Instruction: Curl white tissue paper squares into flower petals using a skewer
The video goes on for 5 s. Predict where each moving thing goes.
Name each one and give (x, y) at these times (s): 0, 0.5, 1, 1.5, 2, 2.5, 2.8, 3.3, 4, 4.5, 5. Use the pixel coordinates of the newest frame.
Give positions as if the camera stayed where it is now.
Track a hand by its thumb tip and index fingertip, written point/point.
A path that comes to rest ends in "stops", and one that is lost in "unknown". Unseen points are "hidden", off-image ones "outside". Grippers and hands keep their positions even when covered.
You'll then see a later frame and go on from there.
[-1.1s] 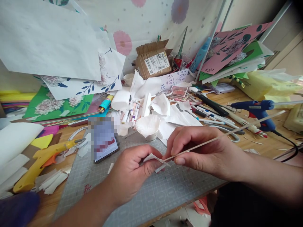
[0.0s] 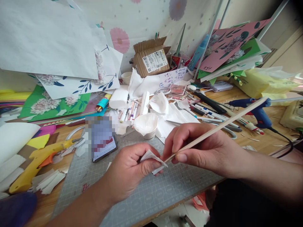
flat pointed wooden stick: (213, 131) (217, 134) (214, 131) (213, 132) (193, 121) (225, 87) (199, 99) (213, 118) (204, 128) (207, 132) (209, 133)
layered white tissue paper piece: (154, 160) (155, 161) (156, 154) (158, 151) (159, 150) (158, 153) (159, 159) (154, 160) (155, 160) (157, 163) (158, 163)
thin white tissue petal: hidden hidden hidden hidden hidden (157, 107) (141, 124) stops
left hand: (165, 161)/(160, 168) (165, 162)/(161, 169) (163, 153)/(143, 157) (161, 160)/(159, 158) (156, 150)/(153, 160) (155, 152)/(150, 160) (154, 159)/(145, 166) (155, 155)/(150, 162) (154, 163)/(150, 170) (156, 164)/(152, 171) (155, 164)/(153, 172)
right hand: (175, 161)/(177, 157) (176, 163)/(179, 162) (172, 156)/(175, 156) (169, 155)/(170, 157) (170, 138)/(172, 139) (176, 101)/(180, 101) (156, 116)/(158, 117) (174, 134)/(172, 133) (168, 152)/(166, 153) (167, 157)/(166, 160) (168, 158)/(166, 160)

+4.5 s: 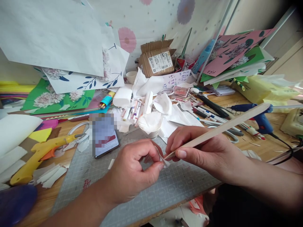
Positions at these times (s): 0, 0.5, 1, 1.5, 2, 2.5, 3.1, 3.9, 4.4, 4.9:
flat pointed wooden stick: (216, 131) (218, 132) (222, 135) (233, 140) (234, 139) (212, 126) (228, 137) (219, 108) (219, 113) (215, 96)
layered white tissue paper piece: (163, 160) (164, 160) (164, 159) (163, 155) (164, 152) (162, 153) (161, 149) (162, 141) (160, 144) (155, 148)
left hand: (161, 162)/(158, 169) (160, 162)/(158, 170) (160, 162)/(159, 170) (158, 161)/(163, 168) (164, 156)/(162, 163) (159, 153)/(157, 165) (159, 149)/(158, 160) (154, 152)/(153, 163) (165, 152)/(161, 147) (158, 144)/(155, 157)
right hand: (175, 154)/(173, 157) (176, 155)/(174, 157) (175, 157)/(172, 159) (177, 159)/(173, 161) (176, 157)/(172, 157) (175, 146)/(173, 150) (176, 152)/(173, 152) (182, 122)/(181, 125) (178, 133)/(175, 134) (182, 108)/(182, 111)

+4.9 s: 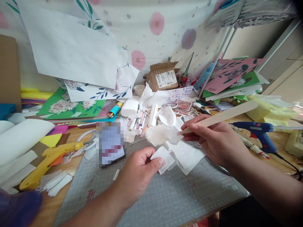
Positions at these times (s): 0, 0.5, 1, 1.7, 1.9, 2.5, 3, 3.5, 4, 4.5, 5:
flat pointed wooden stick: (219, 117) (210, 133) (231, 143) (229, 151) (230, 152) (235, 155) (241, 154) (231, 163) (233, 128) (197, 155) (225, 132)
layered white tissue paper piece: (162, 160) (163, 161) (168, 161) (167, 163) (168, 163) (169, 162) (170, 161) (167, 162) (161, 154) (137, 133) hidden
thin white tissue petal: (172, 135) (158, 136) (159, 134) (159, 134) (159, 134) (159, 134) (159, 134) (159, 134) (159, 134) hidden hidden
thin white tissue petal: hidden hidden hidden hidden hidden hidden hidden hidden (175, 143) (154, 134) (157, 134)
left hand: (165, 157)/(162, 170) (166, 160)/(157, 168) (170, 172)/(167, 176) (169, 167)/(170, 173) (170, 167)/(171, 171) (170, 172)/(174, 176) (166, 164)/(166, 176) (168, 167)/(164, 180) (154, 156)/(153, 168) (133, 139)/(135, 143) (140, 136)/(143, 142)
right hand: (189, 124)/(189, 127) (172, 139)/(171, 140) (198, 158)/(193, 156) (186, 165)/(184, 167) (186, 165)/(183, 167) (186, 167)/(184, 170) (188, 165)/(187, 167) (180, 173)/(176, 174) (195, 137)/(192, 139) (167, 142)/(163, 142) (188, 136)/(187, 139)

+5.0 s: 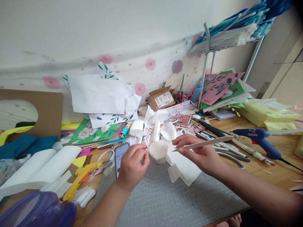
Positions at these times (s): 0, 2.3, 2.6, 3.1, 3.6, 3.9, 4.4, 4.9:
flat pointed wooden stick: (204, 144) (199, 158) (204, 151) (199, 149) (201, 151) (201, 152) (202, 153) (208, 155)
left hand: (145, 152)/(148, 157) (171, 167)/(171, 173) (171, 166)/(171, 174) (173, 170)/(173, 173) (174, 170)/(174, 176) (174, 170)/(174, 177) (174, 171)/(175, 177) (176, 174)/(177, 179)
right hand: (179, 149)/(178, 151) (188, 169)/(183, 167) (185, 163)/(179, 161) (182, 163)/(178, 163) (182, 166)/(179, 165) (183, 168)/(179, 167) (183, 170)/(180, 169) (185, 172)/(181, 172)

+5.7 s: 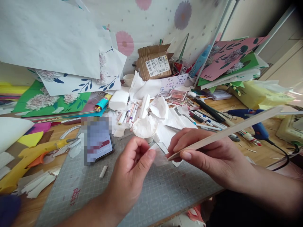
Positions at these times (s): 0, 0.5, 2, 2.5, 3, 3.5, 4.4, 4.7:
flat pointed wooden stick: (223, 133) (232, 148) (186, 113) (208, 110) (222, 122) (219, 121) (216, 134) (217, 135)
layered white tissue paper piece: (159, 153) (159, 160) (153, 167) (151, 158) stops
left hand: (153, 148)/(149, 154) (166, 166)/(162, 176) (155, 165)/(149, 177) (159, 155)/(152, 152) (159, 152)/(159, 163) (160, 151)/(159, 158) (163, 155)/(165, 162) (163, 155)/(165, 164)
right hand: (179, 155)/(175, 159) (175, 165)/(167, 166) (159, 122)/(157, 125) (174, 117)/(171, 120) (184, 136)/(177, 138) (179, 134)/(173, 135) (178, 154)/(172, 157) (179, 156)/(173, 159)

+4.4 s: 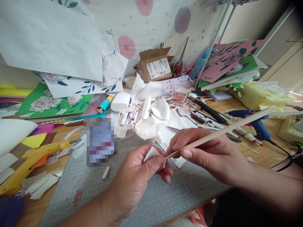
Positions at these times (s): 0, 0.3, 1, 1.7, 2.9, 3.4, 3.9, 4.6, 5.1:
flat pointed wooden stick: (219, 133) (219, 133) (218, 136) (218, 134) (216, 132) (222, 132) (213, 133) (222, 102) (240, 95)
layered white tissue paper piece: (154, 156) (154, 157) (154, 157) (155, 156) (155, 152) (166, 158) (162, 157) (145, 129) (145, 128)
thin white tissue petal: hidden hidden hidden hidden hidden hidden hidden (180, 127) (173, 109)
left hand: (166, 154)/(168, 162) (166, 155)/(169, 164) (166, 155)/(165, 164) (163, 155)/(163, 162) (161, 152)/(159, 157) (170, 173)/(167, 179) (163, 166)/(160, 173) (132, 137)/(130, 141) (139, 135)/(137, 135)
right hand: (182, 153)/(176, 156) (183, 155)/(178, 158) (182, 157)/(175, 160) (179, 156)/(174, 157) (178, 155)/(173, 160) (182, 157)/(178, 162) (176, 156)/(172, 158) (197, 114)/(197, 119) (191, 108)/(188, 108)

